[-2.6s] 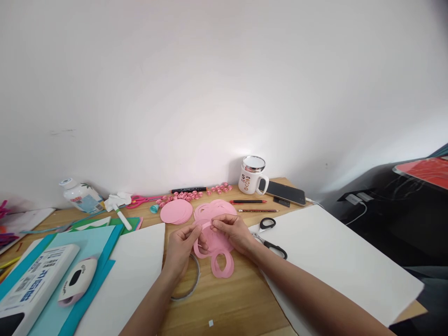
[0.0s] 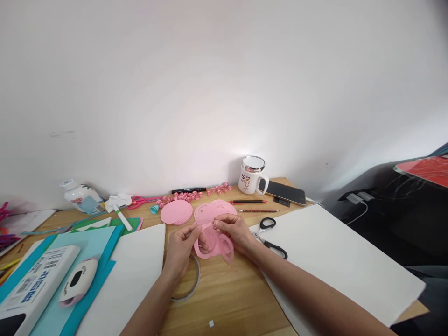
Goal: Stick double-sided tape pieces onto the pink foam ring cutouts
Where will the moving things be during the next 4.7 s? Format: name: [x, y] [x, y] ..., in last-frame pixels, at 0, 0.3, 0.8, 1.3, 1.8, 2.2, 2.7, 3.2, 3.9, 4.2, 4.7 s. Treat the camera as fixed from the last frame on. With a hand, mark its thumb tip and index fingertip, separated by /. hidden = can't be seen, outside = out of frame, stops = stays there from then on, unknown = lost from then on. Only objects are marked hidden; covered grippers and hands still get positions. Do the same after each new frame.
pink paper spiral: [214, 245] [213, 244] [214, 244] [214, 248] [213, 249] [213, 249] [212, 246] [212, 244] [208, 240] stops

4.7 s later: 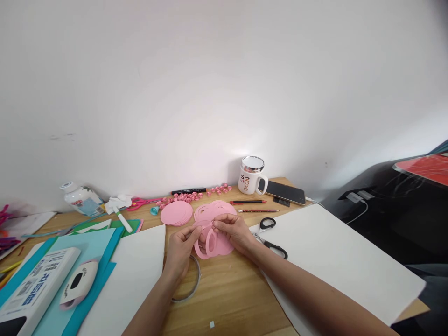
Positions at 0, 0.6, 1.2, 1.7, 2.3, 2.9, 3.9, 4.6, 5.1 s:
left hand: [205, 230]/[206, 237] [205, 230]/[206, 230] [204, 228]/[207, 236] [204, 227]/[206, 225] stops

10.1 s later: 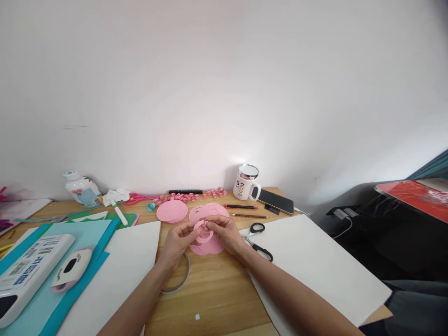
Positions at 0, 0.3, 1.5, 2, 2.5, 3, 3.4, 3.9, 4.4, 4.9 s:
left hand: [203, 231]/[204, 224] [207, 234]/[208, 228] [206, 232]/[205, 244] [202, 229]/[202, 234] [196, 224]/[194, 225] [206, 235]/[204, 235] [207, 235]/[202, 228] [206, 232]/[202, 227] [203, 230]/[203, 228] [199, 226]/[201, 225]
right hand: [208, 224]/[205, 220] [207, 227]/[208, 224] [200, 245]/[208, 232] [197, 247]/[201, 225] [204, 229]/[204, 218] [206, 226]/[210, 212] [204, 228]/[210, 214] [204, 230]/[202, 223] [203, 228]/[199, 229] [198, 236]/[204, 233]

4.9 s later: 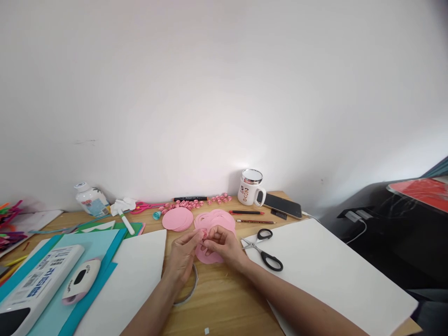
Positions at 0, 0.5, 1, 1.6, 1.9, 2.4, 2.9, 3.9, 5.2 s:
left hand: [205, 234]/[207, 233] [204, 235]/[202, 230] [208, 238]/[209, 236] [208, 240]/[207, 235] [208, 241]/[209, 236] [207, 239]/[207, 232] [207, 239]/[210, 236] [207, 243]/[211, 238] [207, 244]/[211, 233]
right hand: [205, 245]/[211, 241] [208, 240]/[207, 239] [210, 235]/[210, 231] [208, 241]/[210, 235] [208, 240]/[209, 236] [208, 240]/[208, 236] [208, 240]/[209, 234] [211, 241]/[207, 240] [211, 243]/[207, 241]

